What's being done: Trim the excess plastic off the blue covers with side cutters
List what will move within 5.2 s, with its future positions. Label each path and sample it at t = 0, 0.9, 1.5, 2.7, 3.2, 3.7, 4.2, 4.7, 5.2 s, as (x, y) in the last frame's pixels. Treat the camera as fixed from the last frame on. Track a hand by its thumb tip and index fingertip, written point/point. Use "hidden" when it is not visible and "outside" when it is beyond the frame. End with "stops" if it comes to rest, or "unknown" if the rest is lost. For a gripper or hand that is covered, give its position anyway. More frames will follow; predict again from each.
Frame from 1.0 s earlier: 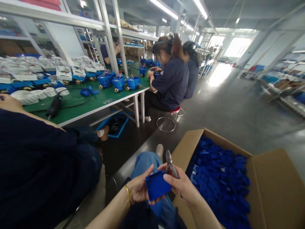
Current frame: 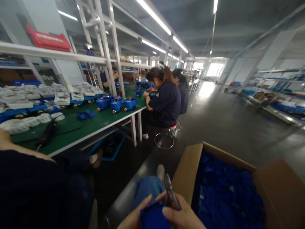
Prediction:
blue plastic cover: (154, 218) (158, 210) (157, 212) (154, 212) (156, 217) (158, 219) (159, 221) stops
side cutters: (171, 193) (178, 199) (180, 202) (188, 221) (188, 226) outside outside outside outside
left hand: (152, 193)/(163, 204) (168, 218)/(155, 198) (167, 215)/(163, 201) (168, 216)/(157, 202) (171, 224)/(154, 203) (173, 228)/(156, 204) outside/(158, 205) stops
right hand: (165, 217)/(159, 204) (172, 208)/(166, 196) (168, 218)/(165, 200) (198, 226)/(181, 211) (201, 227)/(180, 209) (200, 228)/(182, 216) outside/(186, 227) outside outside

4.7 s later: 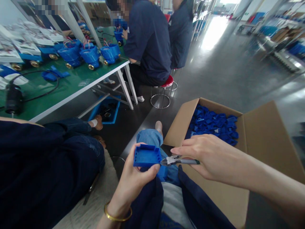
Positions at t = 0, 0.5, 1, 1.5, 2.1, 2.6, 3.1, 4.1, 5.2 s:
blue plastic cover: (147, 156) (146, 156) (139, 150) (167, 169) (162, 158) (162, 158) (162, 159) (163, 162) (145, 168)
side cutters: (178, 160) (175, 161) (180, 134) (174, 140) (177, 153) (175, 153) (176, 153) (177, 151) (201, 139)
left hand: (161, 161)/(147, 146) (160, 160)/(146, 146) (150, 150)/(140, 143) (156, 163)/(159, 154) (164, 149)/(163, 141) (167, 152)/(164, 143) (167, 153)/(164, 143) (169, 154)/(169, 146) (150, 144)/(156, 165)
right hand: (185, 158)/(176, 161) (189, 158)/(173, 157) (172, 140)/(167, 136) (163, 157)/(159, 151) (181, 156)/(172, 144) (181, 157)/(171, 143) (183, 157)/(173, 142) (175, 155)/(169, 150) (193, 135)/(189, 137)

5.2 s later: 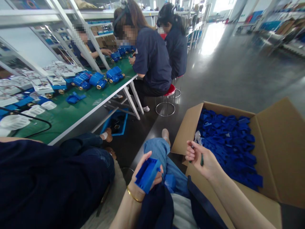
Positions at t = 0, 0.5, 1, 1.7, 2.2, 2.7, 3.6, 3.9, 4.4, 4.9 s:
blue plastic cover: (147, 175) (143, 173) (141, 170) (140, 168) (146, 175) (149, 159) (146, 151) (145, 151) stops
side cutters: (199, 145) (187, 144) (156, 142) (174, 137) (163, 156) (170, 146) (184, 140) (187, 139) (179, 142) (176, 146)
left hand: (152, 152)/(157, 172) (150, 152)/(151, 171) (147, 150)/(150, 162) (148, 148)/(147, 168) (147, 151)/(154, 153) (137, 147)/(155, 149) (147, 155)/(146, 153) (146, 155)/(146, 153) (142, 154)/(146, 151) (142, 154)/(146, 150)
right hand: (191, 142)/(189, 144) (176, 149)/(177, 144) (149, 157)/(156, 154) (162, 142)/(163, 140) (152, 180)/(157, 166) (155, 165)/(163, 157) unknown

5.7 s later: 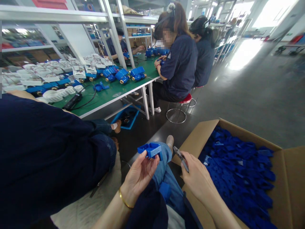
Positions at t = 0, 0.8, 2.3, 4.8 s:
blue plastic cover: (149, 150) hidden (153, 153) (96, 104)
right hand: (185, 163)/(178, 157) (185, 164)/(178, 157) (167, 159)/(172, 160) unknown

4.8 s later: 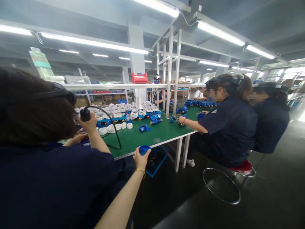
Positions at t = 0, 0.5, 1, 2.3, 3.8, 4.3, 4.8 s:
blue plastic cover: (144, 150) (136, 135) (142, 134) stops
left hand: (146, 148)/(142, 147) (138, 134)/(134, 133) unknown

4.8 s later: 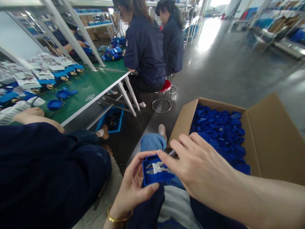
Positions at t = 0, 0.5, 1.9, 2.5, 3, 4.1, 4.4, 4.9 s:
side cutters: (161, 167) (161, 165) (161, 166) (160, 166) (158, 166) stops
blue plastic cover: (156, 170) (154, 168) (154, 166) stops
left hand: (160, 183)/(155, 156) (163, 179)/(156, 153) (165, 177)/(157, 152) (165, 176)/(156, 153) (162, 176)/(155, 153) (158, 173)/(152, 151) (158, 174)/(151, 151) (160, 175)/(153, 152)
right hand: (172, 162)/(162, 154) (167, 159)/(159, 150) (165, 158)/(160, 151) (164, 159)/(159, 152) (165, 158)/(161, 151) (166, 154)/(164, 155) (166, 152)/(163, 153) (164, 155)/(163, 153)

